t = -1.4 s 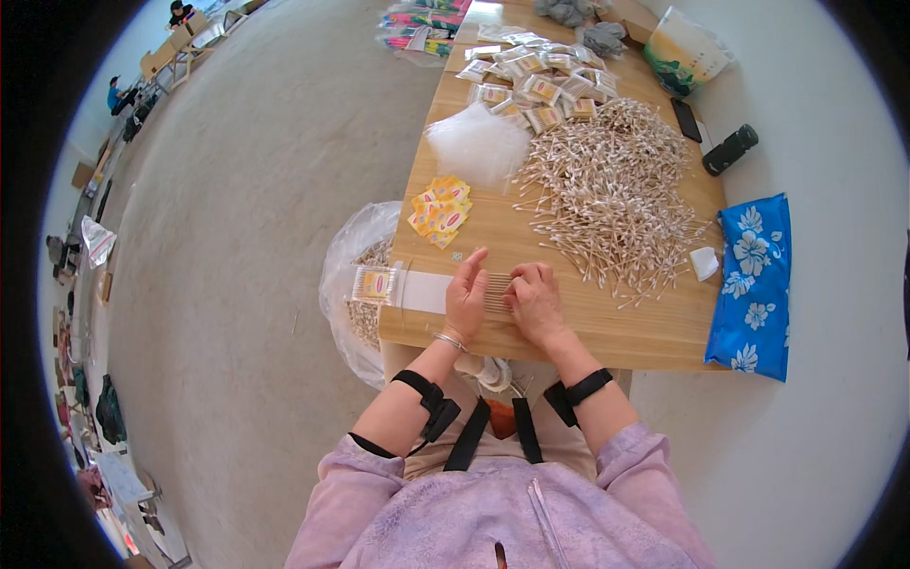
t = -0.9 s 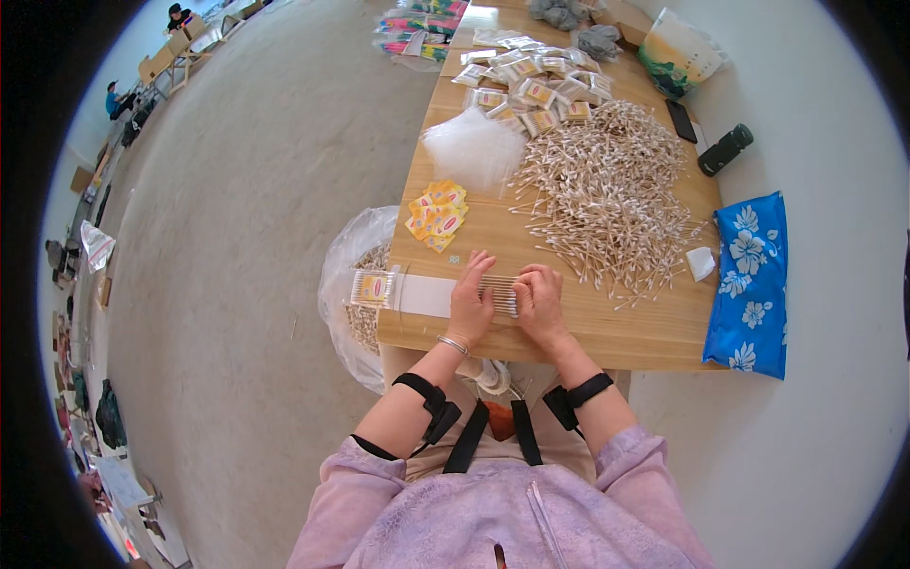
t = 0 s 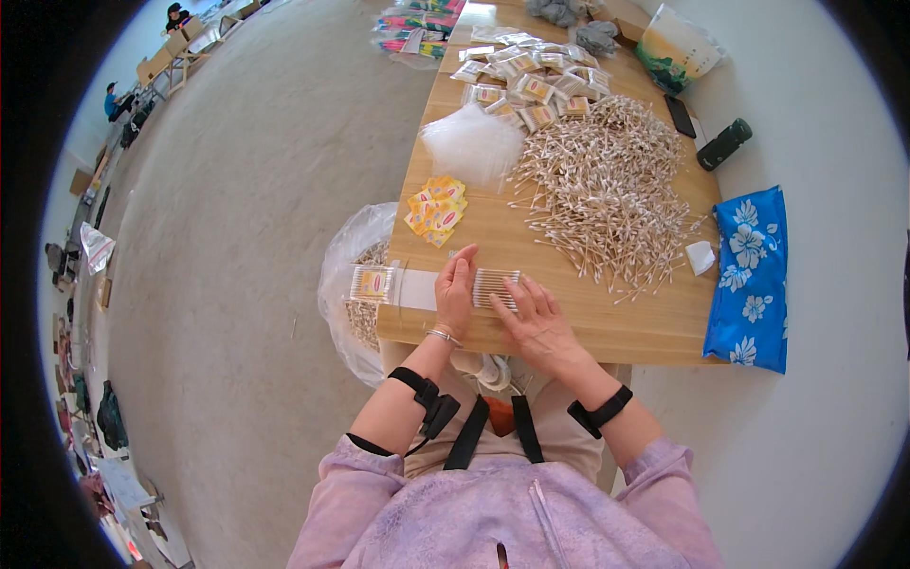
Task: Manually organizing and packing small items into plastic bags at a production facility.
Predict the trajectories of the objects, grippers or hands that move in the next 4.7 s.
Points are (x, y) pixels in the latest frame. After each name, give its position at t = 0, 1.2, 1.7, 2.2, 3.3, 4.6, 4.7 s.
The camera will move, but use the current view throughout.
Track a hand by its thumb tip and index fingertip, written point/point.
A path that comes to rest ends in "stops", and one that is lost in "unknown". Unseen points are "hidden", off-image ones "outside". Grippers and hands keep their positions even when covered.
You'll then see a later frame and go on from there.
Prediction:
left hand: (460, 258)/(472, 247) (460, 259)/(475, 250) (463, 278)/(462, 265) (490, 344)/(485, 303) (497, 335)/(485, 295) (483, 316)/(483, 281) (482, 315)/(483, 280)
right hand: (507, 329)/(500, 297) (485, 314)/(506, 269) stops

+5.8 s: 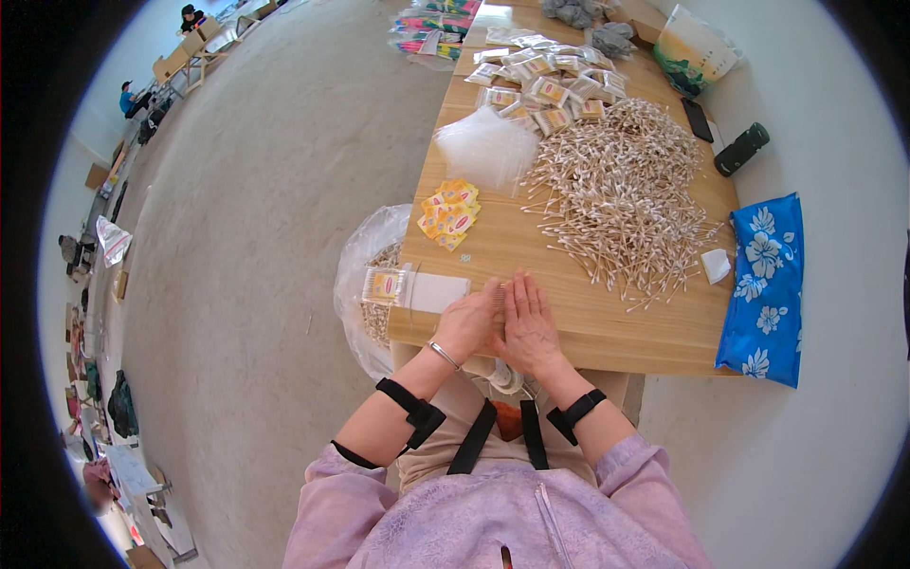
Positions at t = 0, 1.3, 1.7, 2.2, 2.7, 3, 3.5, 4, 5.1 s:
bunch of cotton swabs: (500, 296) (443, 295) (443, 296) (432, 297) (415, 293) (409, 291) (408, 292) (393, 290) hidden
left hand: (492, 315)/(492, 284) (418, 270)/(432, 257) unknown
right hand: (489, 334)/(510, 283) (434, 322)/(460, 278) (432, 333)/(457, 282) (424, 332)/(452, 283) (404, 328)/(432, 278) (396, 325)/(424, 276) (418, 278)/(432, 248) (392, 277)/(409, 248) (544, 279)/(549, 256)

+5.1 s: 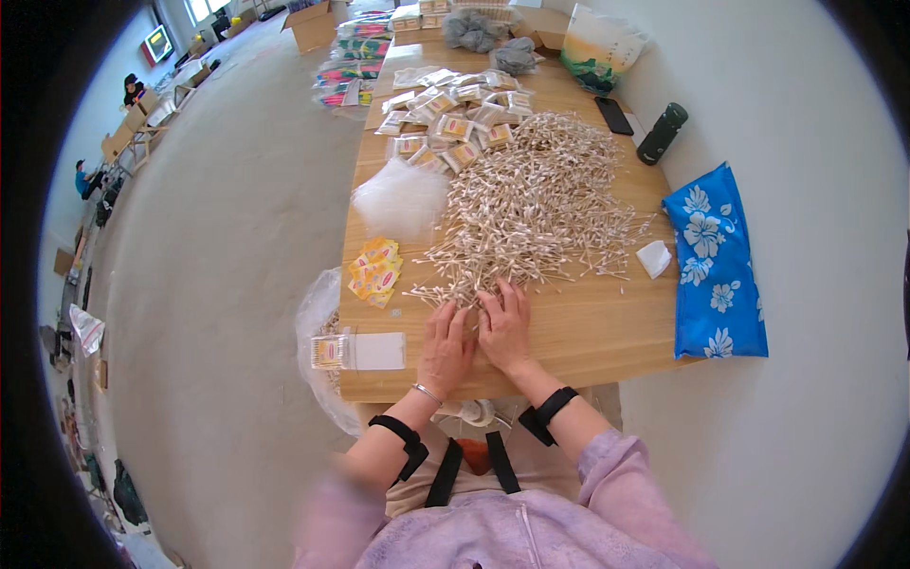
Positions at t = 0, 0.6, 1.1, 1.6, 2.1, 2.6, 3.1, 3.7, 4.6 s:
bunch of cotton swabs: (468, 294) (453, 303) (444, 304) (450, 294) (463, 304) (468, 313) (463, 325) (466, 332) (458, 329)
left hand: (470, 339)/(464, 308) (437, 318)/(433, 292) (440, 315)/(440, 301) (442, 310)/(435, 283) (451, 318)/(447, 299) (451, 322)/(453, 317) (454, 335)/(459, 330) (460, 342)/(457, 319) (442, 323)/(429, 299)
right hand: (482, 313)/(482, 290) (501, 298)/(506, 274) (515, 302)/(524, 280) (509, 310)/(517, 288) (502, 311)/(505, 303) (497, 316)/(500, 309) (514, 303)/(518, 302) (501, 286)/(497, 274) (480, 317)/(474, 307)

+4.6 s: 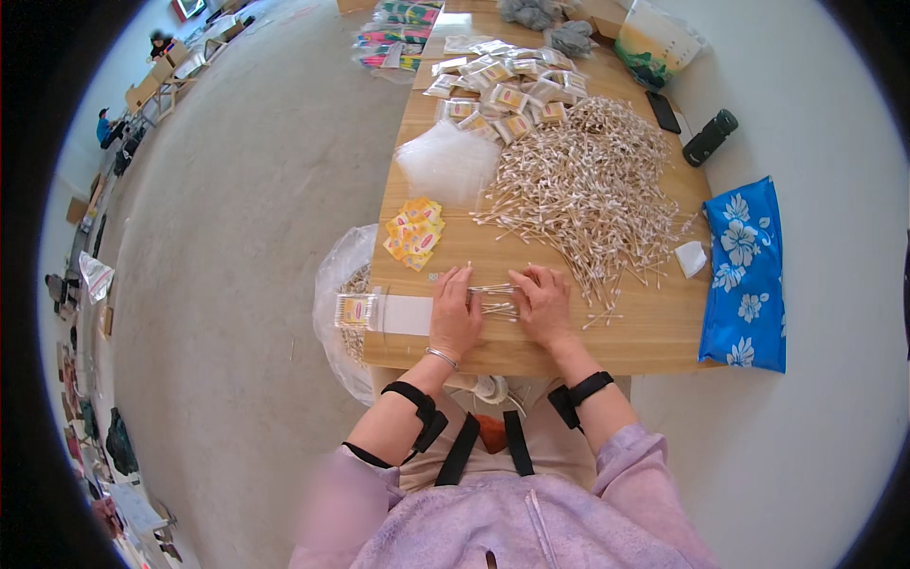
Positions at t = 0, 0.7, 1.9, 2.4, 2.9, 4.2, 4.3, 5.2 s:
bunch of cotton swabs: (493, 302) (507, 295) (475, 309) (478, 307) stops
left hand: (478, 294)/(468, 268) (496, 305)/(495, 293) (458, 285)/(460, 267) (449, 292)/(453, 274) (468, 294)/(468, 272) (475, 303)/(470, 274) (466, 300)/(461, 270) (474, 295)/(472, 269)
right hand: (517, 292)/(512, 282) (531, 296)/(536, 290) (469, 345)/(486, 298) (478, 327)/(493, 288) (511, 292)/(520, 265) (514, 279)/(512, 277) (501, 283)/(497, 280) (500, 285)/(504, 263)

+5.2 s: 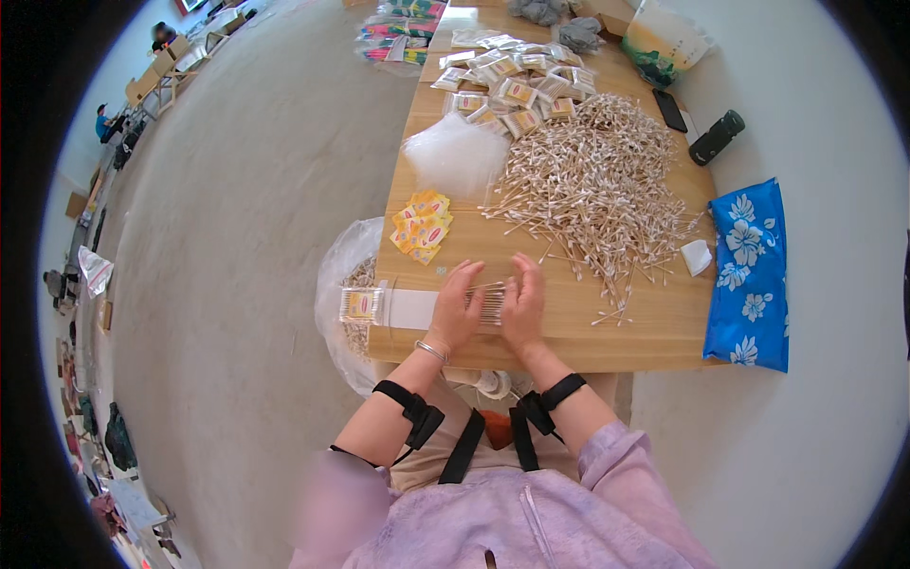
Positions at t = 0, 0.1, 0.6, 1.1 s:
left hand: (481, 289)/(478, 263) (494, 305)/(490, 275) (476, 296)/(470, 265) (451, 275)/(454, 256)
right hand: (507, 280)/(510, 258) (530, 268)/(542, 251) (532, 270)/(526, 259) (509, 280)/(503, 267)

